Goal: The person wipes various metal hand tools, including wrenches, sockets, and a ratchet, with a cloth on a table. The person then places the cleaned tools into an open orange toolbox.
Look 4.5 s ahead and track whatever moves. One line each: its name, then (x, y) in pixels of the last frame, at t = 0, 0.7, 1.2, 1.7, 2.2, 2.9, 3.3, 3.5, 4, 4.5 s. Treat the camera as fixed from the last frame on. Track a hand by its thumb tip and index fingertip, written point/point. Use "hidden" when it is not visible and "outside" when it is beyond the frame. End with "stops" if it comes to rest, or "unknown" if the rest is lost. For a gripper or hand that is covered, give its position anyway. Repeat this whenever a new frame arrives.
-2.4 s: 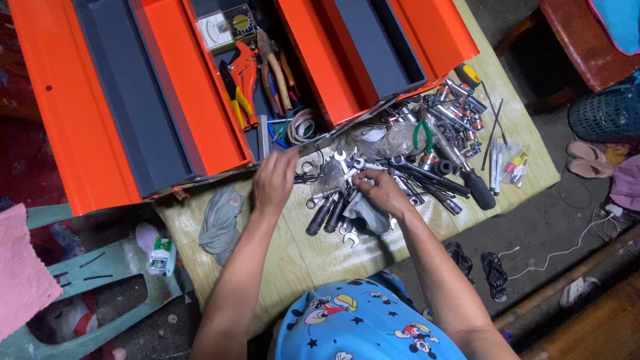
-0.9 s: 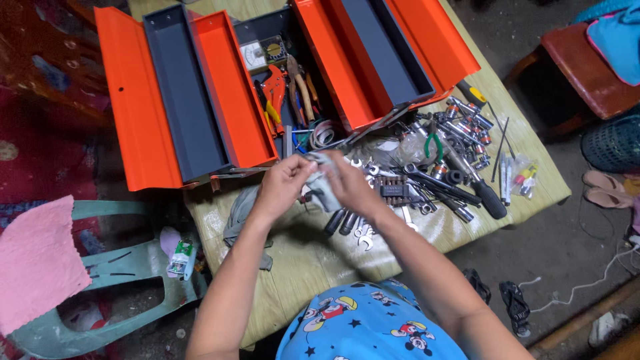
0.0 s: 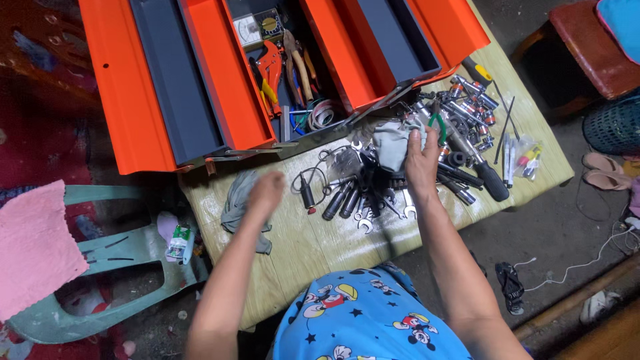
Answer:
light gray wiping cloth: (393, 146) (371, 160) (322, 170) (339, 151) (326, 175) (364, 139) (326, 168) (355, 146) (348, 184) (357, 151)
black circuit tester with red cap and wire: (307, 195) (308, 168) (316, 174) (326, 182) (310, 159) (309, 165) (316, 166) (314, 154) (317, 155) (318, 159)
left hand: (286, 179)/(281, 174) (315, 183)/(305, 172) (328, 188)/(313, 176) (329, 201)/(324, 183) (310, 173)/(305, 150) (295, 168)/(309, 151) (317, 176)/(329, 165) (304, 161)/(319, 149) (310, 161)/(316, 150) (315, 168)/(320, 157)
right hand: (413, 131)/(412, 127) (402, 147)/(388, 138) (323, 168)/(321, 166) (360, 134)/(342, 139) (328, 166)/(316, 158) (370, 140)/(369, 131) (337, 177)/(326, 159) (358, 153)/(355, 127) (337, 175)/(337, 169) (366, 153)/(361, 123)

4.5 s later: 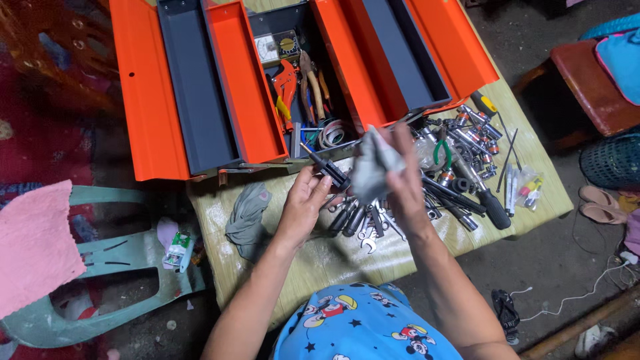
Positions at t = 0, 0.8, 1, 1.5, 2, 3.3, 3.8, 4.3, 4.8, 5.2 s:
light gray wiping cloth: (373, 166) (389, 182) (381, 172) (404, 190) (438, 207) (490, 218) (462, 212) (463, 228) (509, 147) (499, 140)
black circuit tester with red cap and wire: (329, 171) (336, 173) (344, 172) (380, 180) (420, 185) (453, 191) (443, 167) (386, 129) (435, 196) (423, 197)
left hand: (328, 179)/(333, 169) (329, 180)/(331, 160) (337, 178)/(339, 159) (373, 185)/(375, 166) (418, 190)/(416, 169) (435, 166)/(426, 160) (447, 172)/(441, 156) (397, 138)/(386, 109) (438, 196)/(448, 171) (415, 190)/(431, 168)
right hand: (382, 169)/(378, 140) (384, 167)/(386, 163) (375, 170)/(376, 166) (421, 175)/(396, 169) (438, 187)/(431, 192) (480, 199)/(462, 188) (449, 195)/(451, 171) (449, 221)/(439, 215) (505, 153)/(502, 137) (492, 146)/(489, 136)

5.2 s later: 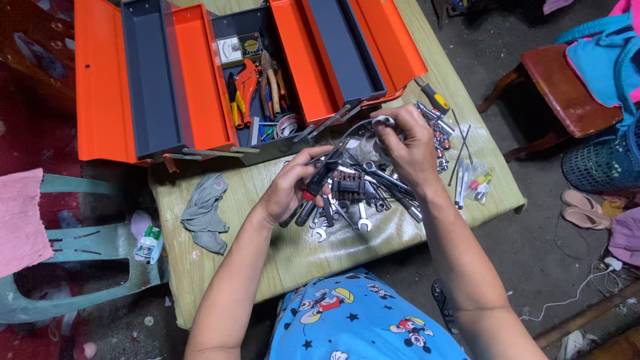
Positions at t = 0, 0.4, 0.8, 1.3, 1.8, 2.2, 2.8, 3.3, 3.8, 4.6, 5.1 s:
light gray wiping cloth: (383, 122) (364, 180) (346, 182) (326, 185) (307, 188) (292, 177) (291, 159) (303, 160) (344, 169) (369, 197) (369, 210)
black circuit tester with red cap and wire: (320, 177) (306, 145) (294, 137) (317, 164) (285, 172) (267, 141) hidden hidden hidden hidden hidden
left hand: (309, 169)/(330, 151) (294, 142)/(298, 119) (306, 144)/(284, 117) (304, 151)/(335, 151) (275, 162)/(292, 161) (269, 144)/(268, 139) (267, 141)/(263, 145) (266, 135)/(256, 139) (291, 166)/(291, 163) (288, 196)/(286, 194) (297, 221)/(286, 213)
right hand: (377, 128)/(374, 118) (351, 184)/(351, 174) (336, 202)/(327, 186) (330, 172)/(314, 163) (295, 163)/(295, 155) (275, 147)/(277, 138) (278, 127)/(280, 122) (291, 126)/(292, 122) (348, 134)/(343, 133) (375, 167)/(376, 170) (367, 200)/(369, 190)

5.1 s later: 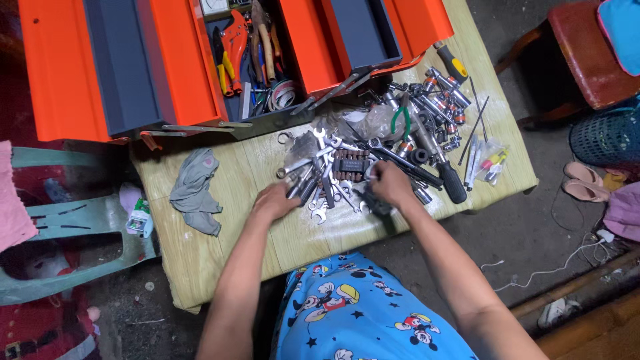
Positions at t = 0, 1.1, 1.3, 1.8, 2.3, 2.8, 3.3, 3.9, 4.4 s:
light gray wiping cloth: (374, 190) (330, 161) (339, 169) (346, 154) (303, 186) stops
darker gray rag: (196, 191) (196, 191) (196, 191) (196, 191) (196, 191) (182, 207) (181, 200) (170, 236) (171, 241)
long screwdriver with dark handle: (297, 186) (310, 110) (304, 104) (329, 125) (120, 182) (65, 208) (157, 149) (60, 171) (33, 170)
left hand: (298, 203)/(286, 194) (317, 161)/(322, 150) (327, 158)/(333, 145) (332, 159)/(333, 140) (166, 207)/(170, 188) (104, 225)/(115, 206) (154, 198)/(167, 185) (84, 178)/(115, 171) (36, 173)/(79, 187)
right hand: (373, 182)/(376, 171) (331, 152)/(321, 157) (346, 151)/(332, 151) (351, 142)/(341, 155) (251, 200)/(240, 168) (188, 199)/(192, 199) (164, 193)/(179, 184) (165, 206)/(157, 194) (146, 211)/(157, 213)

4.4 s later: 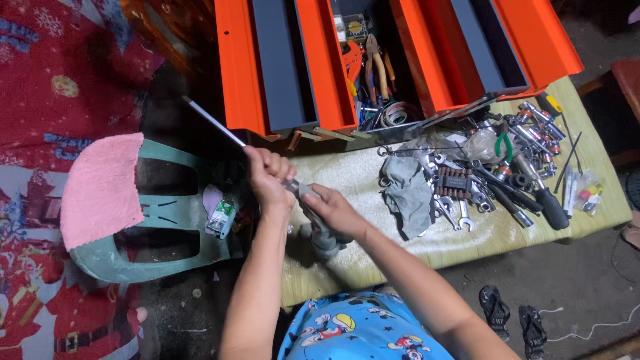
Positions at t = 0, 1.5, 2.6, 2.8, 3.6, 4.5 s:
light gray wiping cloth: (407, 195) (439, 161) (536, 47) (424, 120) (450, 119) (392, 115)
darker gray rag: (320, 225) (347, 209) stops
long screwdriver with dark handle: (243, 145) (458, 107) (408, 157) (392, 106) (412, 77) (359, 77)
left hand: (243, 148)/(266, 164) (446, 135)/(401, 116) (401, 161)/(403, 158) (401, 135)/(402, 137) (439, 99)/(437, 92) (370, 98)/(360, 88)
right hand: (307, 194)/(305, 200) (454, 141)/(444, 133) (578, 17)/(539, 24) (445, 103)/(431, 115) (454, 117)/(439, 124) (391, 125)/(382, 110)

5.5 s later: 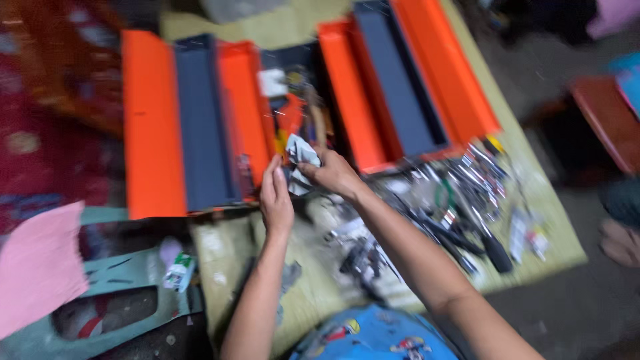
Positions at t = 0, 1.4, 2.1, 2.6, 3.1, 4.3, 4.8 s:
light gray wiping cloth: (301, 162) (440, 213) (463, 199) (447, 193) (404, 196) (360, 223) (307, 219)
small green-handled pliers: (444, 192) (444, 192) (444, 192) (444, 192) (444, 192) (350, 199) (297, 182)
crumpled clear plastic bag: (422, 195) (422, 195) (451, 180) (429, 190) (339, 204) (324, 243) (324, 243)
left hand: (278, 171)/(277, 158) (365, 225)/(361, 217) (439, 208)/(453, 184) (400, 202)/(407, 188) (302, 217)/(311, 206) (348, 219)/(348, 213) (290, 201)/(300, 198)
right hand: (301, 167)/(305, 163) (446, 226)/(447, 207) (463, 214)/(473, 197) (443, 194)/(455, 190) (403, 207)/(410, 194) (359, 233)/(361, 218) (307, 236)/(309, 203)

